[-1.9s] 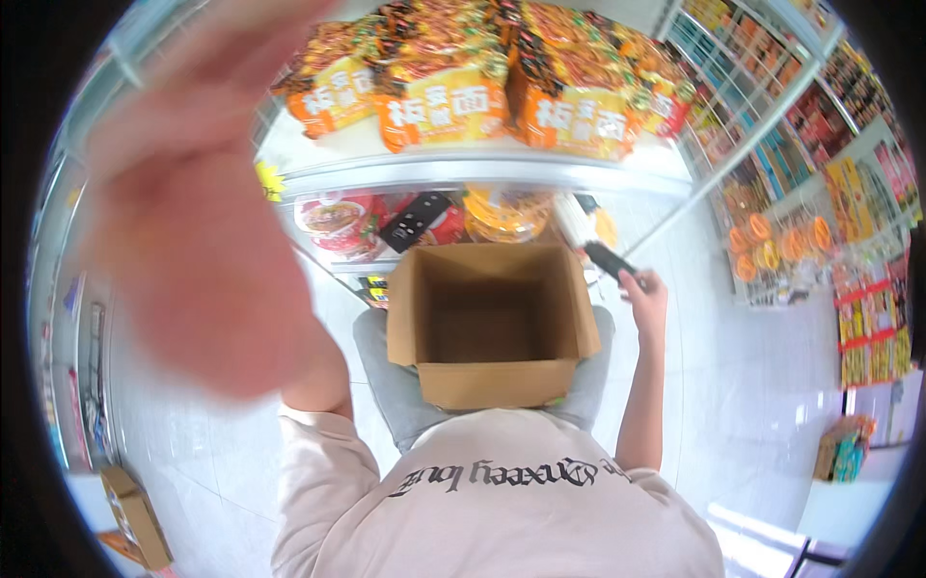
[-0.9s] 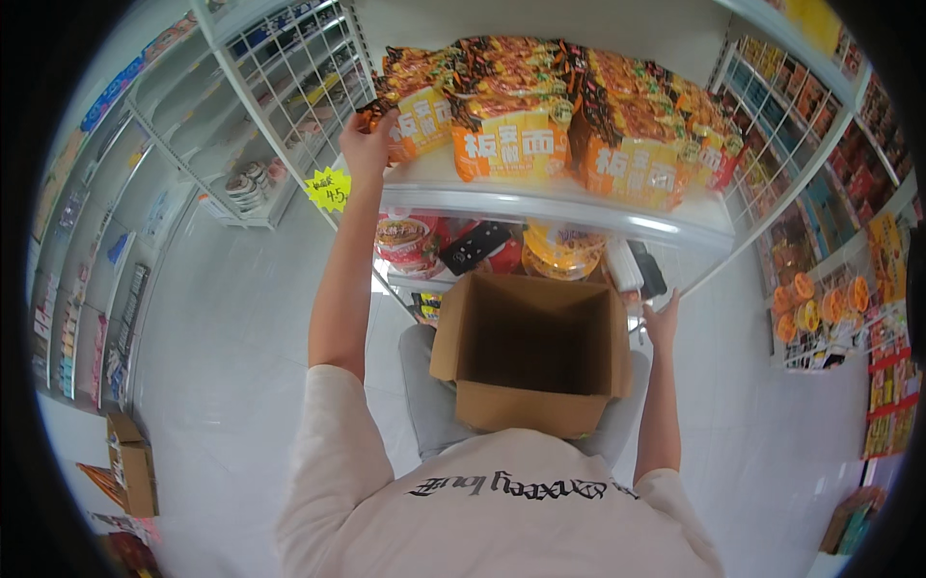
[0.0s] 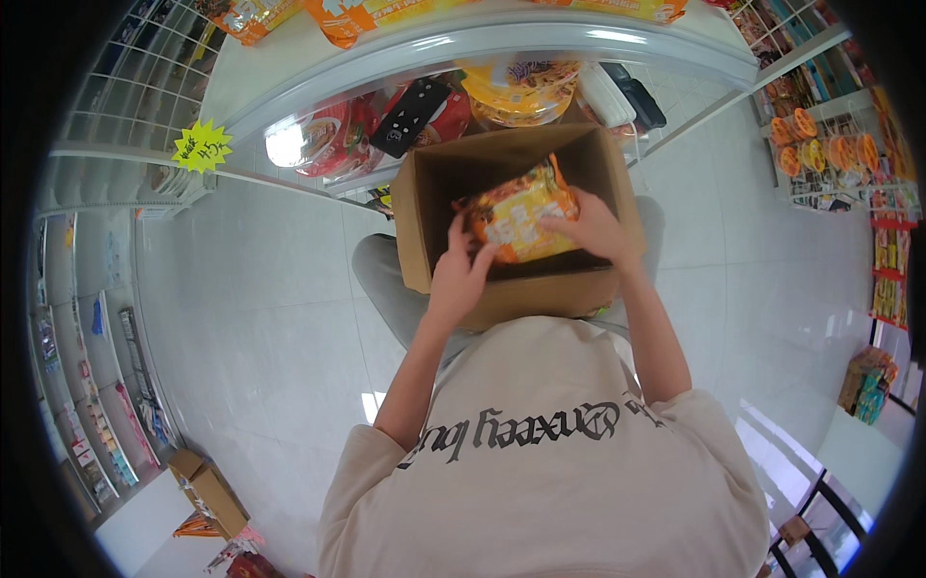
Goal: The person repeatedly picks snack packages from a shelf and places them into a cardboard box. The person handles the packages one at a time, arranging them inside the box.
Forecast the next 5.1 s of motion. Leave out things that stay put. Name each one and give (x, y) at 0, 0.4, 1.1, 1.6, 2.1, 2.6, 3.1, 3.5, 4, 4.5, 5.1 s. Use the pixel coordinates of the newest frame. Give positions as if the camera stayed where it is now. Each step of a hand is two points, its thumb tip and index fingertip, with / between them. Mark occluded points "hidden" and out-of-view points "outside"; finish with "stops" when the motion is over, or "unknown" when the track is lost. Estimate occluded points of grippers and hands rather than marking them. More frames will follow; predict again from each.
orange noodle packet: (518, 214) (536, 211) stops
orange noodle packet: (249, 14) (249, 14) (249, 14) (249, 14) (249, 14) (249, 14) outside (187, 32) (488, 219) (534, 206) (538, 249)
left hand: (491, 244)/(467, 218) (531, 273)/(504, 265) (519, 282)/(499, 286) (518, 282)/(499, 287) (519, 278)/(500, 283) (418, 192)/(416, 182) outside/(228, 15) (167, 64)/(142, 90) (464, 235)/(441, 213) (517, 261)/(499, 242) (509, 261)/(498, 247)
right hand: (542, 220)/(551, 201) (531, 204)/(539, 196) (523, 206)/(527, 202) (518, 214)/(523, 214) (518, 217)/(525, 216) (476, 219)/(473, 201) (504, 263)/(504, 241) (503, 266)/(501, 244) (529, 236)/(527, 199) (539, 191)/(543, 187) (522, 215)/(525, 209)

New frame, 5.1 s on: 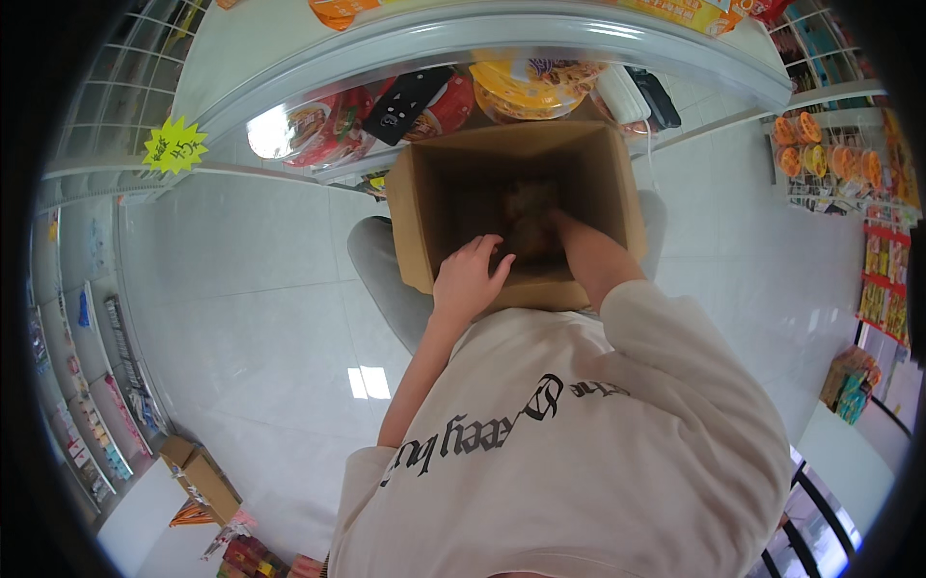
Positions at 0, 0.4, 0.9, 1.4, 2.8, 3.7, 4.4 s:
orange noodle packet: outside outside outside outside (510, 211) (484, 215) (482, 207)
left hand: (509, 258)/(497, 242) (505, 259)/(497, 249) (501, 259)/(496, 257) (439, 187)/(415, 161) (483, 231)/(450, 192) (492, 250)/(486, 242) (488, 252)/(486, 247)
right hand: (517, 202)/(520, 195) (516, 191)/(520, 180) (504, 217)/(501, 206) (511, 250)/(501, 227) (533, 225)/(531, 213) (485, 219)/(492, 211) (482, 217)/(489, 208)

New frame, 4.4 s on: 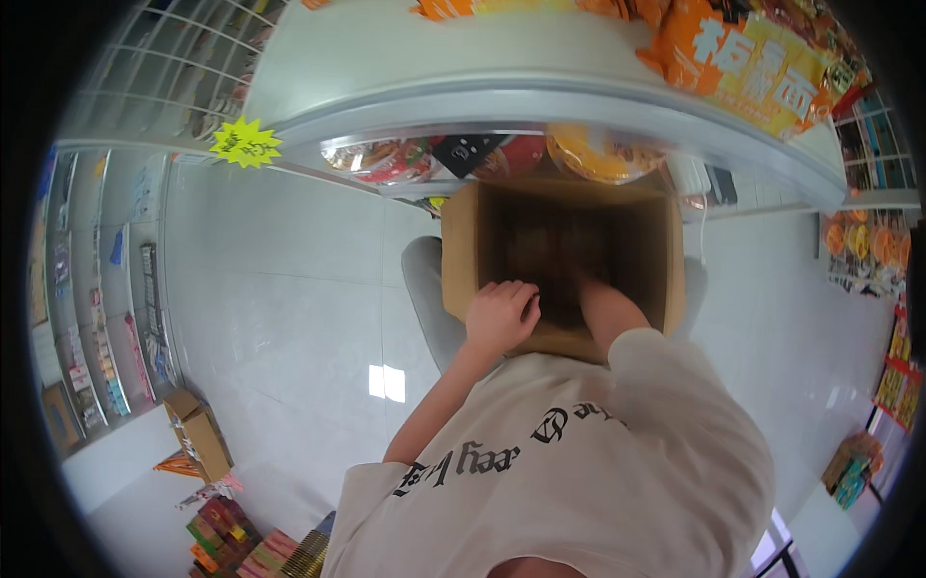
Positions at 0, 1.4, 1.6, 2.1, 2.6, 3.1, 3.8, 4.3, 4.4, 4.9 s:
orange noodle packet: hidden outside (386, 35) (556, 271) (577, 269) (546, 281) (542, 283) (535, 285) (533, 282) hidden
left hand: (533, 298)/(532, 293) outside (322, 115)/(263, 103) (506, 271)/(485, 239) (505, 277)/(492, 245) (501, 281)/(495, 252) (500, 281)/(496, 255) (501, 283)/(498, 256) (501, 283)/(498, 257) (497, 267)/(488, 238)
right hand: (531, 255)/(539, 247) (552, 299)/(558, 283) (550, 302)/(557, 271) (583, 291)/(591, 269) (575, 250)/(575, 239) (531, 252)/(534, 242) (535, 268)/(540, 259) (528, 268)/(533, 260) (528, 268)/(532, 260) (514, 280)/(513, 273)

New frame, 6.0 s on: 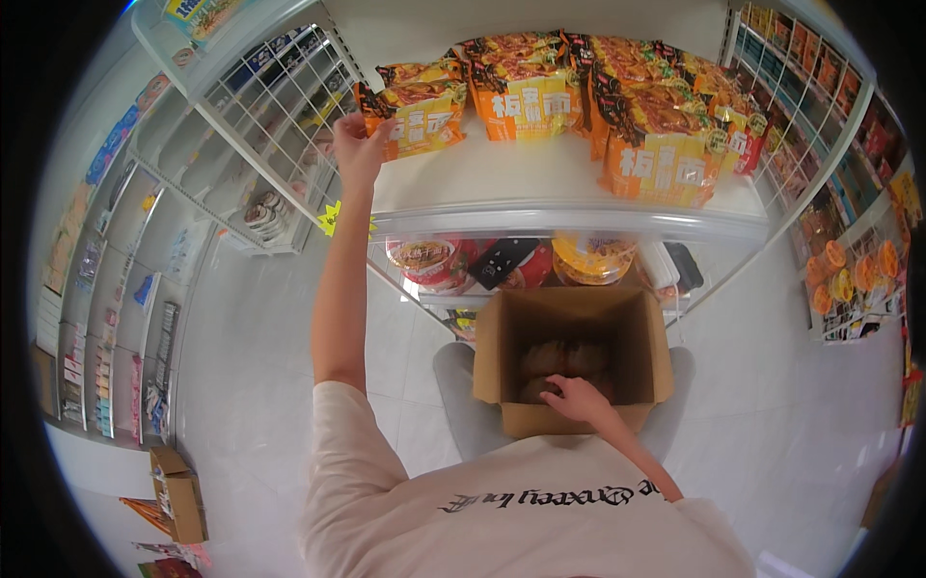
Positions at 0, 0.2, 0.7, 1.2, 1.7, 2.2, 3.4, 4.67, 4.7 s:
orange noodle packet: (414, 118) (406, 148) (549, 325) (585, 350) stops
orange noodle packet: (527, 98) (527, 98) (527, 98) (527, 98) (527, 98) (527, 98) (527, 98) (565, 349) (565, 353)
left hand: (388, 122)/(362, 113) (372, 146)/(339, 132) (517, 339)/(498, 318) (532, 375)/(535, 366) (531, 374)/(531, 370) (529, 373)/(530, 371) (481, 132)/(458, 114) (541, 360)/(535, 343) (543, 363)/(534, 344)
right hand: (543, 396)/(549, 379) (542, 395)/(547, 374) (561, 354)/(569, 332) (588, 351)/(599, 348) (584, 361)/(588, 349) (572, 363)/(573, 349) (568, 392)/(563, 380) (584, 354)/(596, 331) (587, 353)/(598, 333)

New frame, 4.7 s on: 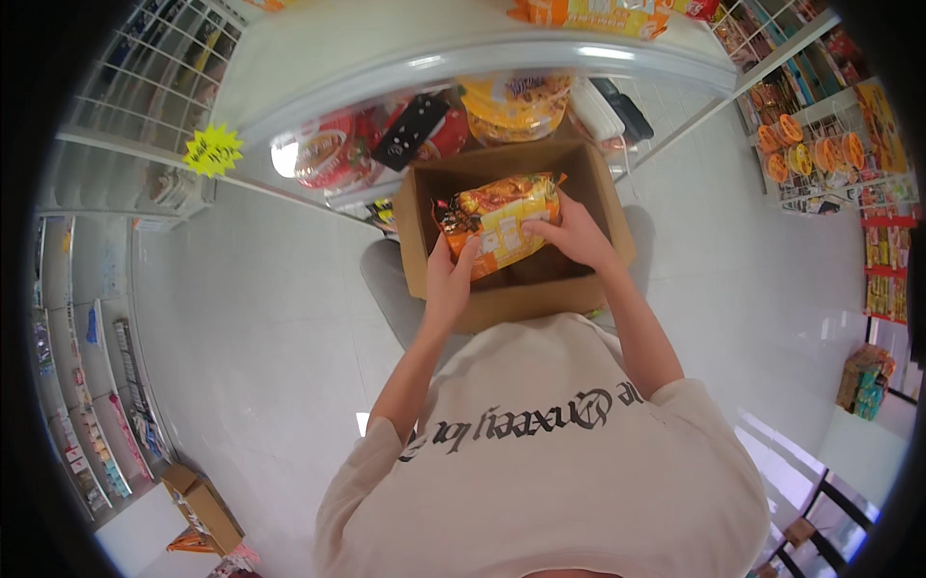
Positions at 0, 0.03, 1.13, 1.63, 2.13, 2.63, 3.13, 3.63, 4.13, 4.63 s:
orange noodle packet: (501, 223) (501, 227) (536, 258) stops
left hand: (476, 239)/(465, 220) (480, 242)/(465, 222) (499, 267)/(499, 264) (499, 268)/(499, 266) (498, 268)/(499, 265) (500, 269)/(500, 266) (500, 271)/(500, 268) (498, 259)/(497, 245) outside outside
right hand: (526, 224)/(536, 195) (529, 222)/(539, 197) (540, 240)/(544, 233) (519, 230)/(521, 225) (534, 245)/(537, 241) (513, 229)/(520, 214) (514, 241)/(520, 228) (516, 251)/(517, 244) (501, 282)/(507, 267) (504, 273)/(504, 256)

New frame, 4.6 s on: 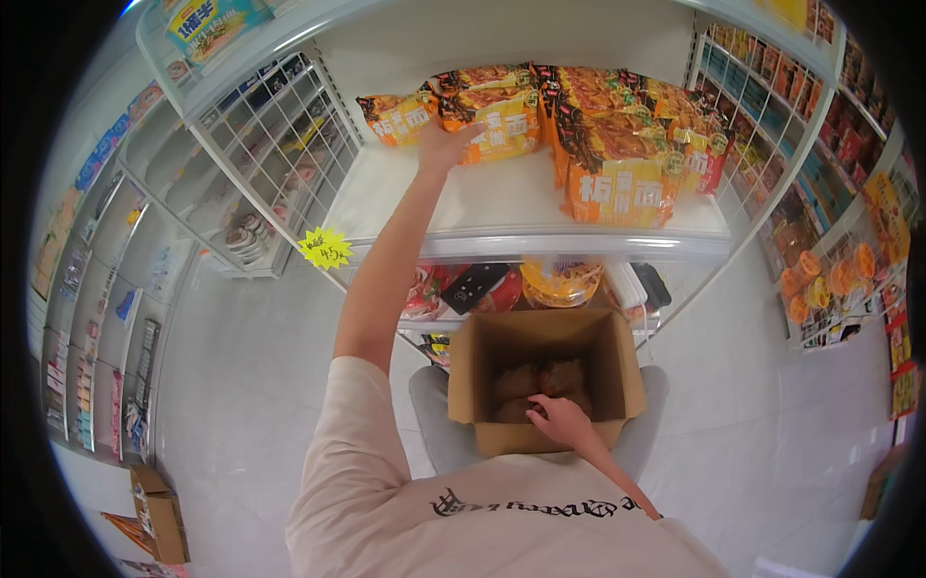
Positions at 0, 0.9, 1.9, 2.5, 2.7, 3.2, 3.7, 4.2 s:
orange noodle packet: (489, 124) (545, 369) (522, 383) (520, 384) (519, 385) (529, 379) (513, 374) (513, 374)
left hand: (484, 128)/(459, 123) (509, 389)/(496, 364) (511, 405)/(511, 402) (510, 405)/(510, 402) (508, 407)/(508, 405) (511, 405)/(511, 402) (452, 285)/(451, 281) (405, 130)/(397, 88)
right hand: (529, 414)/(531, 401) (560, 373)/(567, 364) (522, 391)/(534, 389) (523, 393)/(527, 387) (518, 396)/(523, 390) (519, 399)/(522, 391) (522, 419)/(522, 403) (524, 413)/(528, 404)

